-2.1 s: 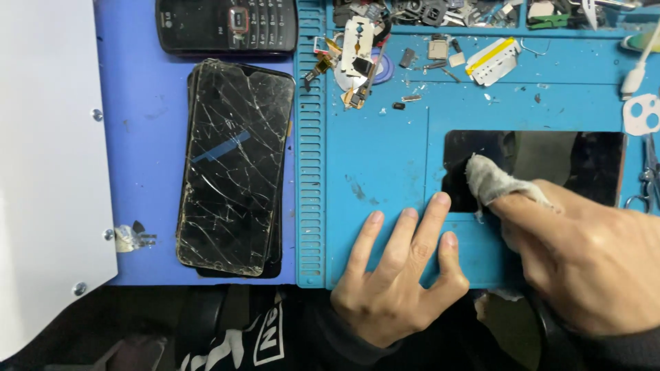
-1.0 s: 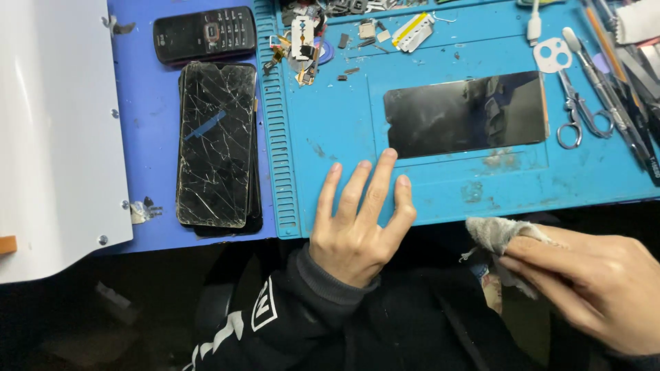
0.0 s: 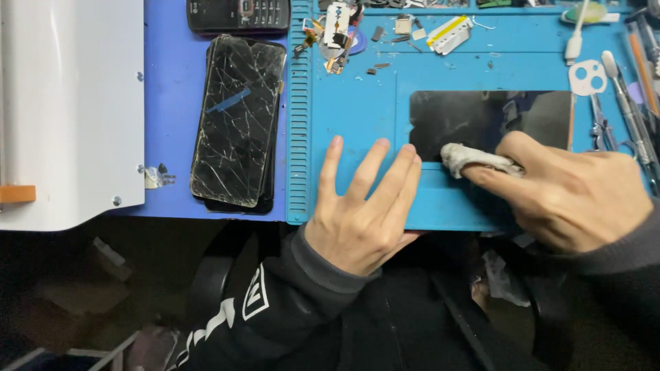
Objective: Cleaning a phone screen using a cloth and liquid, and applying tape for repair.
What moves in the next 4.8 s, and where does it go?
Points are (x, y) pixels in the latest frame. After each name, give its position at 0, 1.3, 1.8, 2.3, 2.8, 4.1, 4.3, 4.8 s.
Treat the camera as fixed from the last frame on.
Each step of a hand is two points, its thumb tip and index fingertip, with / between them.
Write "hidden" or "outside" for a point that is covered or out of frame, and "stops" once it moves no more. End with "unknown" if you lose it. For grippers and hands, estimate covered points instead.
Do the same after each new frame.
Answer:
grey-white cleaning cloth: (474, 160) outside (509, 270) (449, 219) (369, 261) (208, 213) (209, 223) (262, 256)
clear spray bottle: hidden hidden outside outside outside (389, 225) (398, 113) outside
left hand: (416, 224)/(411, 160) (427, 234)/(419, 164) (500, 311)/(528, 269) (426, 221)/(434, 159) (359, 303)/(372, 271) (155, 238)/(216, 128) (161, 241)/(222, 138) (239, 256)/(283, 206)
right hand: (510, 187)/(468, 159) outside (505, 302)/(492, 283) (488, 204)/(461, 154) outside (334, 368)/(313, 225) unknown

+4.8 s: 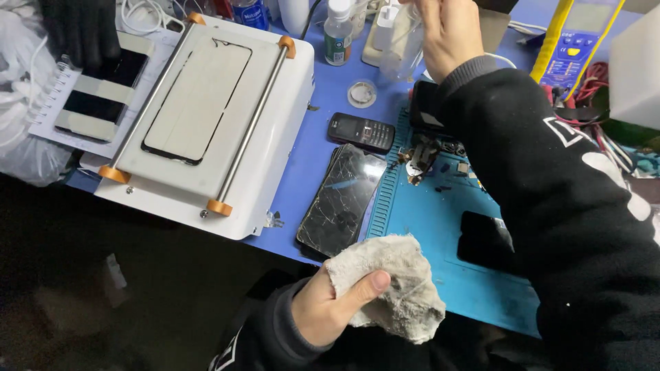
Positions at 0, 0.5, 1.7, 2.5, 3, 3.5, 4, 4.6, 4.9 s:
grey-white cleaning cloth: (392, 285) (402, 285) (521, 336) (564, 319) (577, 335) outside (507, 294) (503, 271) (508, 270)
clear spray bottle: (403, 46) (404, 55) hidden (457, 75) (457, 75) hidden hidden hidden hidden
left hand: (387, 277)/(409, 260) (399, 264)/(418, 250) (523, 248)/(503, 282) (550, 279)/(544, 271) (556, 333)/(564, 317) (500, 300)/(516, 282) (483, 300)/(481, 269) (481, 295)/(475, 273) (482, 296)/(474, 276)
right hand: outside/(412, 1) (411, 4)/outside (556, 324)/(522, 302) (607, 297)/(559, 289) (594, 351)/(560, 318) (649, 330)/outside (530, 313)/(520, 298) (524, 289)/(491, 258) (526, 288)/(507, 272)

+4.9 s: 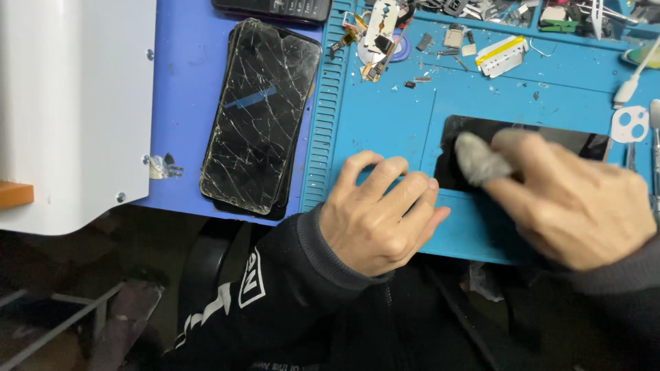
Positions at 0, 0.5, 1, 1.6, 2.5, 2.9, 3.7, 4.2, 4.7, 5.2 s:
grey-white cleaning cloth: (481, 160) (461, 182) (462, 164) (545, 160) (515, 179) (500, 178) (496, 200) (530, 179) (567, 201) (615, 185)
left hand: (437, 212)/(426, 190) (438, 214)/(430, 190) (440, 208)/(429, 196) (430, 202)/(445, 167) (419, 211)/(445, 167) (422, 216)/(447, 170) (422, 213)/(450, 171) (421, 216)/(448, 174) stops
right hand: (502, 183)/(479, 162) (497, 203)/(458, 176) (486, 185)/(461, 155) (575, 201)/(541, 166) (553, 212)/(503, 161) (518, 201)/(490, 164) (526, 228)/(505, 205) (552, 209)/(525, 175) (587, 244)/(557, 192) (612, 236)/(602, 184)

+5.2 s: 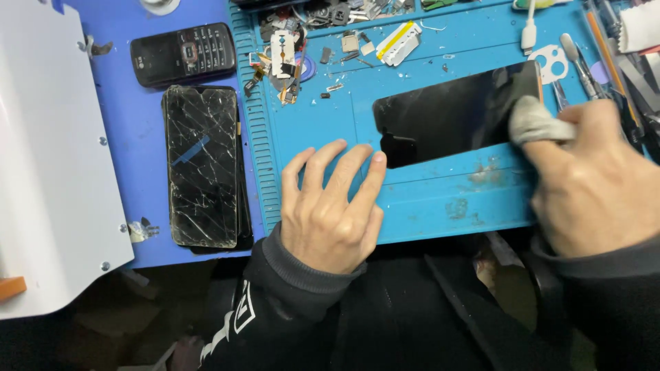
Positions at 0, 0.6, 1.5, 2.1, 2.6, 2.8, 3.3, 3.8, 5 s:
grey-white cleaning cloth: (536, 123) (524, 135) (512, 143) (515, 98) (429, 125) (433, 106) (472, 89) (460, 191) outside
black phone display panel: (458, 114) (458, 114) (458, 114) (458, 114) (458, 114) (458, 114) (458, 114) (458, 114) (582, 130)
left hand: (368, 201)/(379, 157) (370, 197)/(381, 154) (371, 200)/(382, 158) (368, 206)/(378, 162) (371, 210)/(378, 165) (372, 210)/(379, 165) (373, 207)/(379, 160) (366, 195)/(378, 154) (563, 152)/(544, 123)
right hand: (551, 170)/(524, 125) (546, 165)/(518, 136) (530, 157)/(519, 146) (537, 123)/(496, 88) (452, 144)/(418, 114) (447, 129)/(424, 103) (482, 123)/(463, 98) (489, 228)/(461, 201) (626, 164)/outside

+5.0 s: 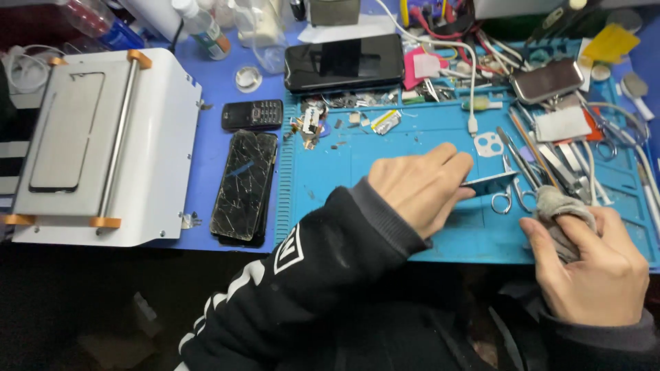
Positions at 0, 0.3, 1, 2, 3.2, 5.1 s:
grey-white cleaning cloth: (564, 214) (515, 175) (420, 142) (383, 152) (393, 138) hidden
black phone display panel: (476, 182) (454, 175) (356, 178) (341, 179) (350, 174) (335, 168)
left hand: (469, 196)/(452, 175) (438, 180)/(414, 183) (332, 139)/(352, 111) (315, 136)/(339, 133) (328, 135)/(345, 124) (301, 114)/(346, 107)
right hand: (528, 220)/(552, 211) (473, 167)/(477, 151) (405, 161)/(408, 142) (386, 172)/(373, 156) (393, 161)/(380, 142) unknown

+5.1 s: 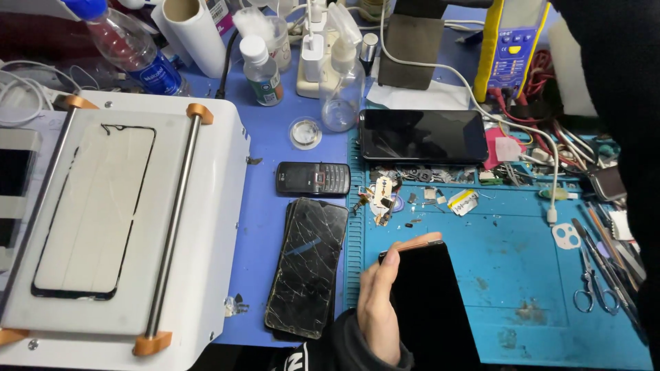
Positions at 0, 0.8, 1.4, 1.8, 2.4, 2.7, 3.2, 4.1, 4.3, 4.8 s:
grey-white cleaning cloth: hidden hidden (499, 305) (497, 324) (499, 307) (479, 309) (476, 326) (494, 331) (483, 288) (505, 330)
black phone display panel: (431, 309) (429, 309) (451, 345) (455, 356) (472, 356) (448, 341) (425, 331) (419, 316) (456, 346) (427, 305)
left hand: (388, 242)/(429, 235) (383, 242)/(429, 230) (418, 292)/(440, 263) (426, 303)/(445, 270) (443, 308)/(457, 272) (415, 298)/(430, 261) (385, 286)/(405, 254) (363, 279)/(388, 237) (408, 301)/(426, 266) (344, 301)/(374, 249)

